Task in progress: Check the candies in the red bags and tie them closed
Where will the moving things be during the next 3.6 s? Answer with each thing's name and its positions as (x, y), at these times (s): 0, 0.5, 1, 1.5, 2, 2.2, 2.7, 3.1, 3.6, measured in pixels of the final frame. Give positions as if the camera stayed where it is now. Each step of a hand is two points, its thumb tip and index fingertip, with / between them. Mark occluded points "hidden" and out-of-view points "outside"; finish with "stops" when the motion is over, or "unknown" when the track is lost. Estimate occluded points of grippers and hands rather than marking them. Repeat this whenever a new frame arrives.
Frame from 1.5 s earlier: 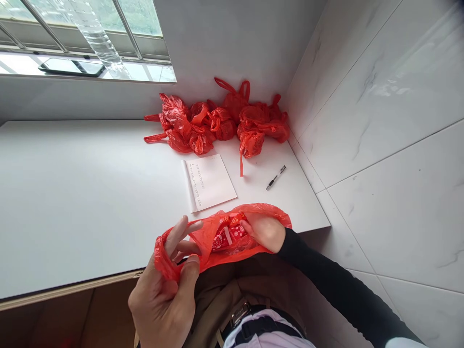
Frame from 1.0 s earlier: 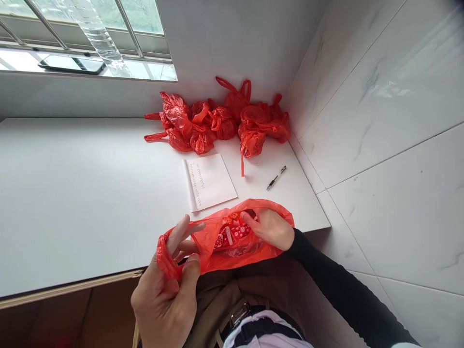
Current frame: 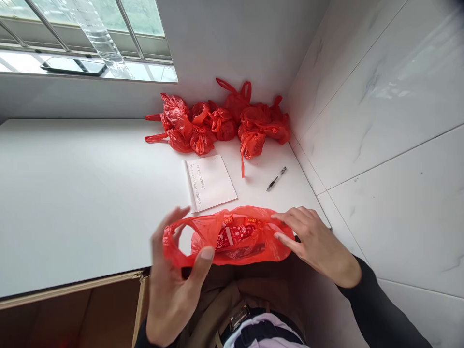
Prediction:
red plastic bag of candies: (231, 237) (240, 250) (246, 278) (224, 263) (231, 273) (238, 274) (227, 281) (249, 274) (227, 267)
left hand: (204, 243)/(190, 218) (210, 231)/(214, 233) (200, 234)/(207, 238) (167, 225)/(183, 235) (252, 277)/(245, 231) (257, 277)/(258, 281) (223, 258)/(242, 254) (234, 271)/(261, 273) (221, 258)/(217, 284)
right hand: (279, 235)/(271, 219) (266, 237)/(260, 237) unknown

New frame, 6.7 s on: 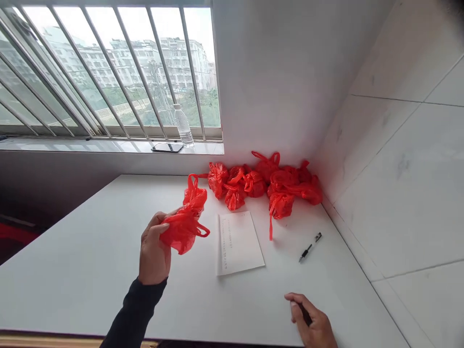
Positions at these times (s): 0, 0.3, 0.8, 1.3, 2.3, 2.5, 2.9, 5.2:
red plastic bag of candies: (184, 224) (249, 309) (258, 293) (258, 303) (269, 314) (258, 320) (250, 334) (260, 345)
left hand: (172, 221)/(173, 224) (224, 283)/(224, 289) (232, 296)/(227, 273) (230, 289)/(225, 273) (247, 336)/(234, 339) (227, 329)/(218, 329) (220, 315)/(221, 305) outside/(217, 335)

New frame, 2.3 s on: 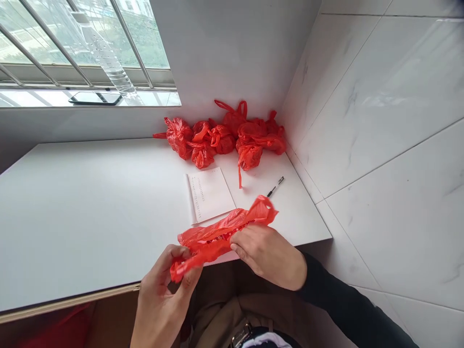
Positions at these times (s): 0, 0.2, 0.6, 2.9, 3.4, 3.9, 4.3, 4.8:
red plastic bag of candies: (221, 240) (215, 248) (211, 260) (213, 261) (208, 248) (227, 255) (234, 275) (236, 290)
left hand: (201, 260)/(192, 266) (183, 261)/(178, 264) (175, 253)/(182, 248) (181, 275)/(178, 268) (176, 279)/(163, 249) unknown
right hand: (234, 247)/(234, 255) (235, 244)/(239, 251) (243, 236)/(235, 234) unknown

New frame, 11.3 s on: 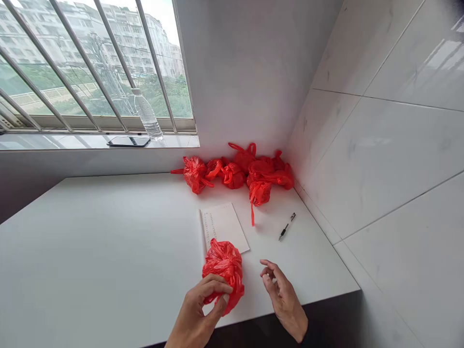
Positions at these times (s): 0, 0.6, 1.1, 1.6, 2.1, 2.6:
red plastic bag of candies: (223, 274) (233, 291) (240, 302) (233, 306) (234, 297) (231, 297)
left hand: (229, 293)/(234, 297) (202, 282)/(209, 280) (222, 303)/(231, 300) (210, 292)/(218, 285) (189, 276)/(190, 268) (202, 284)/(189, 287)
right hand: (266, 278)/(260, 266) (255, 287)/(253, 288) (261, 293)/(263, 298) (257, 290)/(258, 292) (286, 270)/(289, 290) (277, 286)/(278, 293)

